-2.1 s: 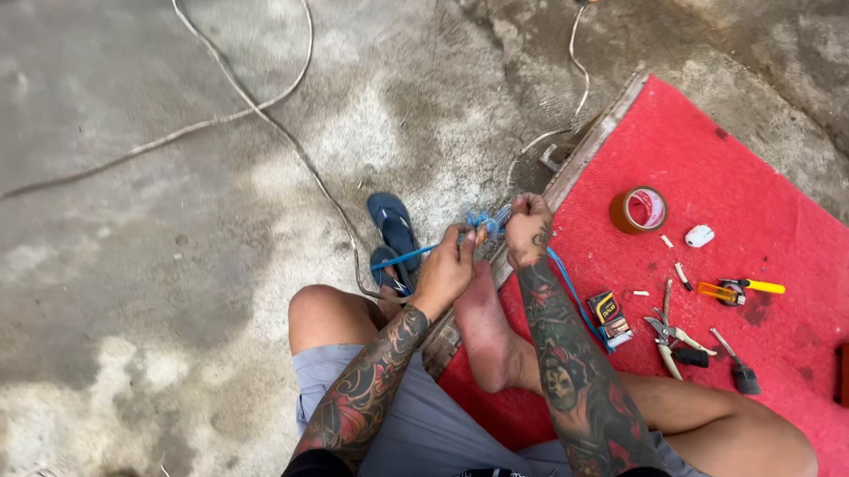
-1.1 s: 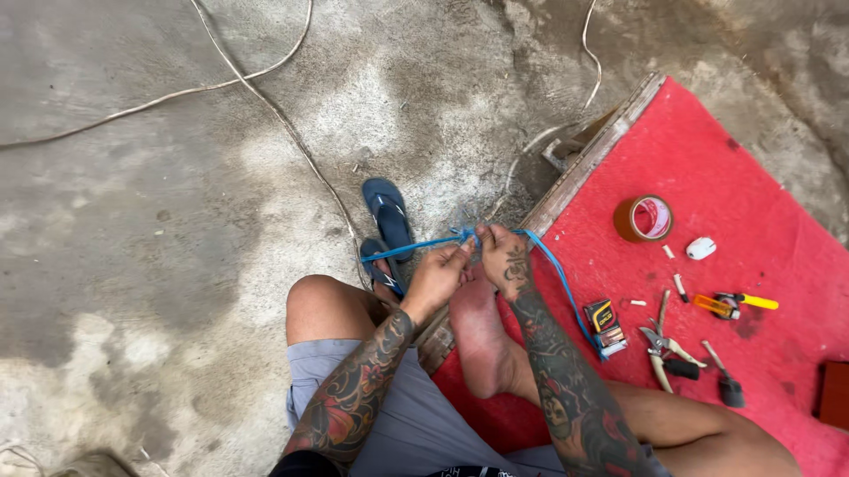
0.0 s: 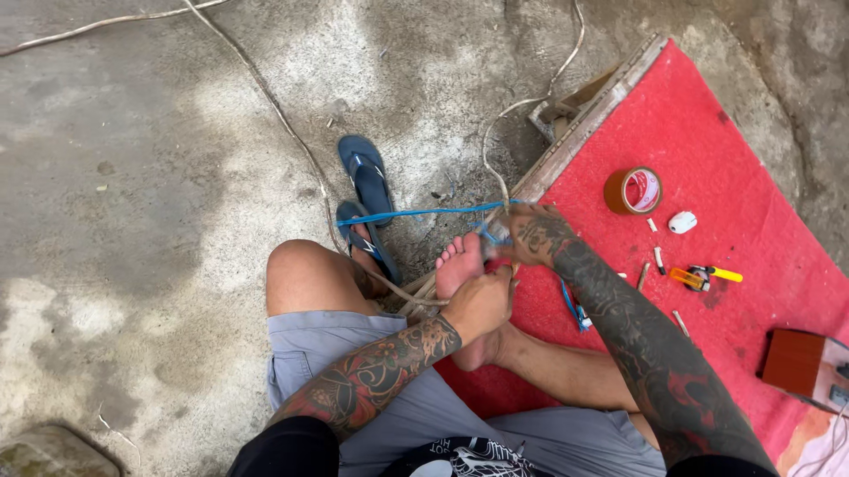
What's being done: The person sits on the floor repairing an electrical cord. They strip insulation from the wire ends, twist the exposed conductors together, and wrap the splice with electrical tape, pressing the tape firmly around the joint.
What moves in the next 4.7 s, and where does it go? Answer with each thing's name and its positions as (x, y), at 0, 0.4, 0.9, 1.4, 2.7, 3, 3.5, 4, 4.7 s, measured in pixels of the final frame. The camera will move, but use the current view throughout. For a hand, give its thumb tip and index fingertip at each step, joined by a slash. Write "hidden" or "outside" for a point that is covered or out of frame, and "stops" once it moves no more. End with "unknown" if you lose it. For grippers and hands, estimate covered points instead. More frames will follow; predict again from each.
white electrical cord: (509, 269) (503, 240) (463, 184) (435, 189) (484, 213) (464, 215) (477, 220) (476, 211) (509, 234)
tangled blue twine scrap: (494, 237) (522, 181) (468, 116) (454, 147) stops
strip of orange-brown tape: (492, 233) (505, 239) (463, 184) (436, 186) hidden (465, 214) (477, 220) (476, 211) (509, 234)
left hand: (502, 279)/(487, 262) (505, 256)/(491, 255) (470, 184)/(473, 204) (436, 166)/(444, 194) (486, 235)/(487, 208) (458, 207)/(469, 201) (462, 225)/(473, 202) (467, 229)/(462, 215) (505, 245)/(498, 233)
right hand: (485, 248)/(492, 222) (564, 166)/(552, 175) (495, 114)/(510, 97) (436, 156)/(436, 180) (504, 187)/(503, 219) (452, 204)/(438, 197) (474, 197)/(475, 166) (468, 198)/(455, 194) (459, 138)/(488, 155)

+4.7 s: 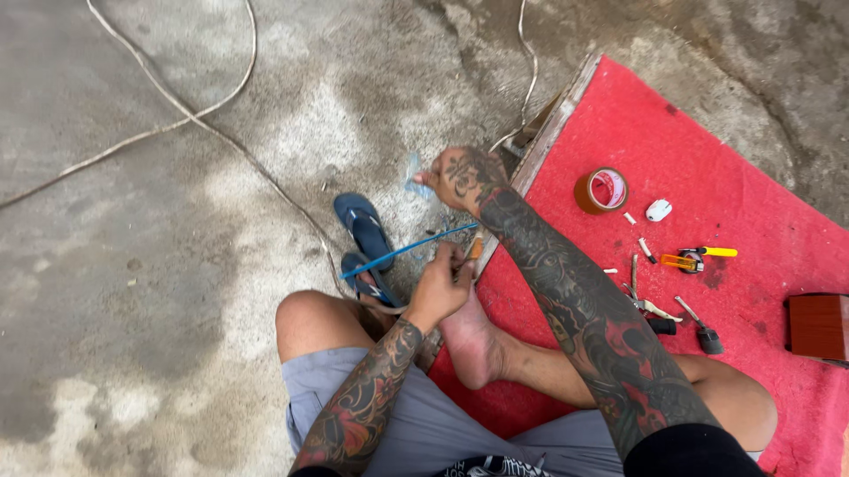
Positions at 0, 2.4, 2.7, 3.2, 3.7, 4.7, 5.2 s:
white electrical cord: (475, 249) (421, 249) (372, 201) (349, 205) (328, 158) (430, 220) (441, 215)
long blue plastic strap: (444, 235) (444, 235) (444, 235) (444, 235) (504, 211) hidden hidden
strip of orange-brown tape: (475, 249) (423, 249) (374, 201) (349, 205) (326, 159) (430, 220) (441, 216)
left hand: (473, 259)/(465, 250) (472, 237)/(411, 239) (409, 189)/(368, 196) (348, 194)/(334, 202) (315, 162)/(310, 172) (415, 207)/(432, 224) (434, 212)/(438, 227)

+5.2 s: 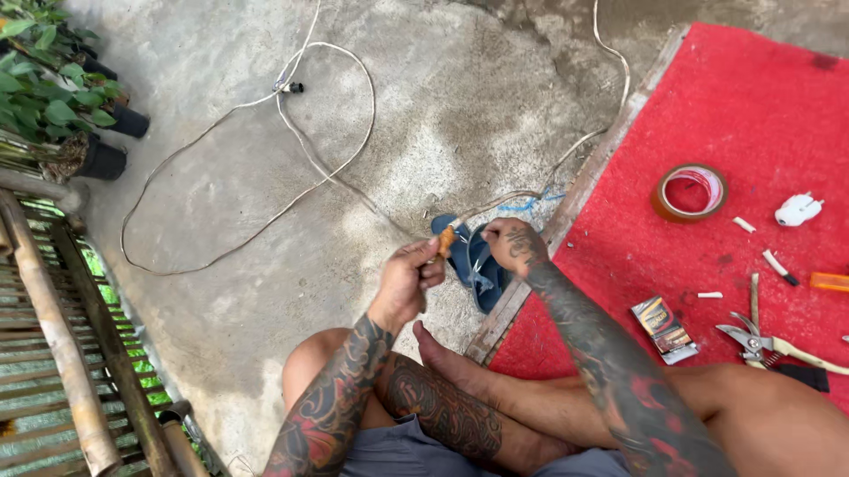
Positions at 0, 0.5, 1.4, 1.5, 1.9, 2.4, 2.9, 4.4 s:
white electrical cord: (447, 237) (498, 288) (441, 272) (458, 271) (460, 282) (464, 316) (464, 271) (430, 265)
strip of orange-brown tape: (447, 238) (498, 288) (441, 272) (458, 271) (459, 283) (463, 318) (467, 277) (433, 267)
left hand: (438, 235)/(446, 249) (486, 281)/(494, 292) (430, 261)/(441, 267) (446, 269)/(451, 266) (454, 286)/(450, 282) (474, 316)/(476, 327) (427, 259)/(416, 246) (386, 210)/(378, 201)
right hand: (470, 231)/(476, 224) (509, 290)/(503, 298) (564, 262)/(574, 296) (550, 255)/(565, 292) (494, 292)/(492, 254) (505, 282)/(488, 274) (518, 256)/(501, 242) (482, 249)/(466, 241)

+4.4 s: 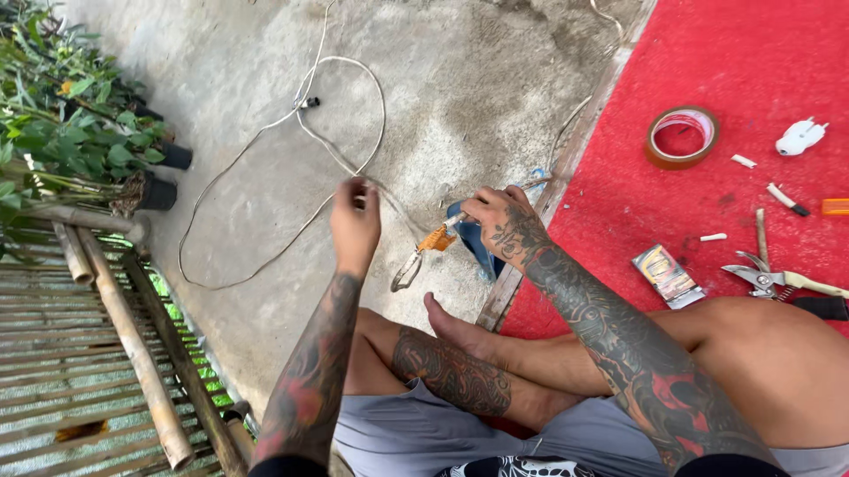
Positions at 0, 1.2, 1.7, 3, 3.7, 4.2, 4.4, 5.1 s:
white electrical cord: (432, 238) (428, 244) (449, 262) (479, 266) (441, 215) (433, 228) (463, 251) (434, 236)
strip of orange-brown tape: (435, 240) (438, 246) (461, 269) (452, 239) (444, 227) (446, 218) (461, 233) (403, 204)
left hand: (384, 190)/(376, 183) (449, 256)/(453, 255) (492, 267)/(528, 311) (482, 282)/(470, 277) (445, 228)/(446, 242) (434, 234)/(434, 228) (459, 264)/(454, 258) (423, 243)/(425, 251)
right hand: (479, 218)/(463, 212) (476, 217)/(458, 212) (471, 227)/(458, 217) (465, 201)/(477, 199) (477, 199)/(484, 203) (467, 205)/(468, 219) (445, 192)/(462, 204) (444, 263)/(442, 210)

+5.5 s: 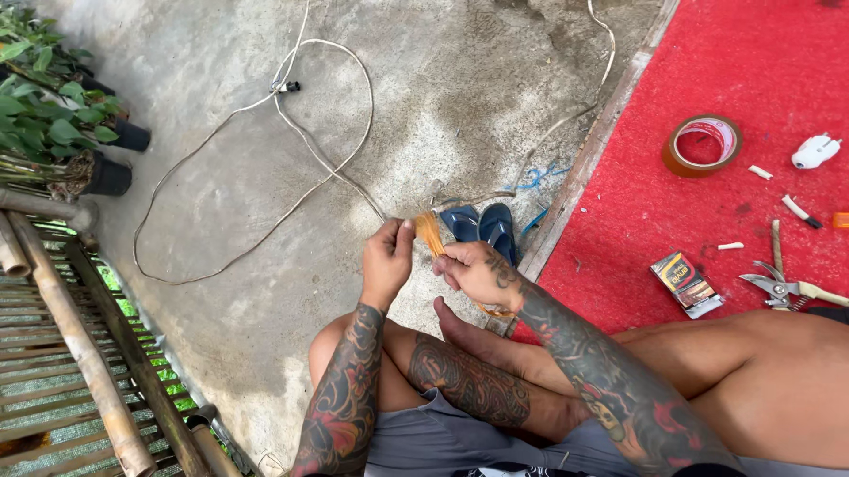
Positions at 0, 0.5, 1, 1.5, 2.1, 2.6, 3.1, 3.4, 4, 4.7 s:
white electrical cord: (421, 223) (430, 222) (511, 270) (521, 293) (521, 289) (514, 293) (514, 294) (503, 271) (508, 278) (456, 272)
strip of orange-brown tape: (431, 235) (517, 248) (604, 259) (451, 292) stops
left hand: (405, 213)/(406, 225) (419, 232)/(426, 235) (497, 286)/(500, 296) (512, 311)/(499, 321) (521, 305)/(517, 293) (522, 301)/(511, 304) (523, 306)/(504, 314) (491, 274)/(494, 291) (502, 281)/(503, 273) (451, 275)/(449, 275)
right hand: (435, 269)/(430, 278) (506, 249)/(506, 229) (561, 270)/(573, 249) (543, 257)/(530, 261) (543, 253)/(536, 248) (541, 255)/(537, 246) (527, 258)/(535, 259) (524, 251)/(518, 252) (511, 270)/(506, 280) (458, 286)/(452, 282)

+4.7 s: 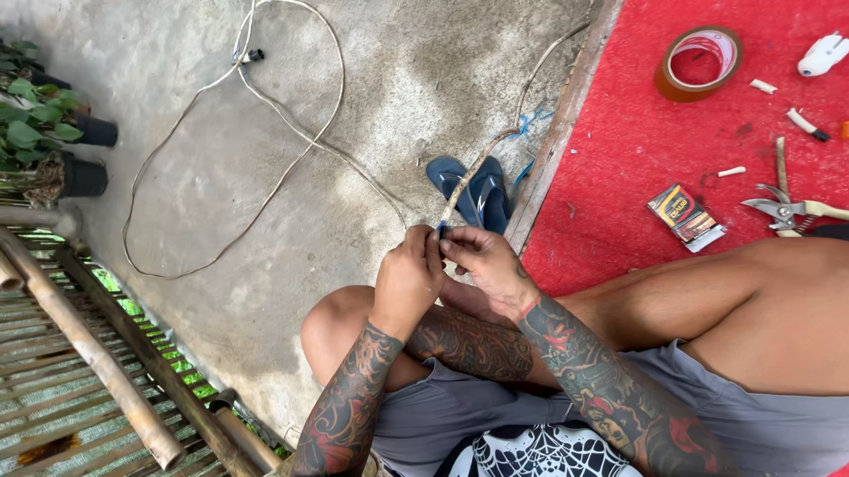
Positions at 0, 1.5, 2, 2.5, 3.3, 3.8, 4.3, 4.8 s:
white electrical cord: (442, 231) (515, 217) (519, 209) (524, 205) (470, 225) (472, 229) (470, 231) (483, 243)
left hand: (436, 235)/(434, 234) (485, 246)/(488, 242) (497, 237)/(506, 240) (501, 232)/(503, 237) (447, 235)/(470, 245) (448, 240)/(471, 247) (446, 241)/(468, 249) (478, 259)/(472, 273)
right hand: (446, 245)/(440, 242) (529, 212)/(519, 203) (541, 203)/(529, 209) (544, 206)/(542, 218) (519, 225)/(515, 218) (497, 245)/(501, 203) (493, 248)/(491, 212) (505, 243)/(495, 244)

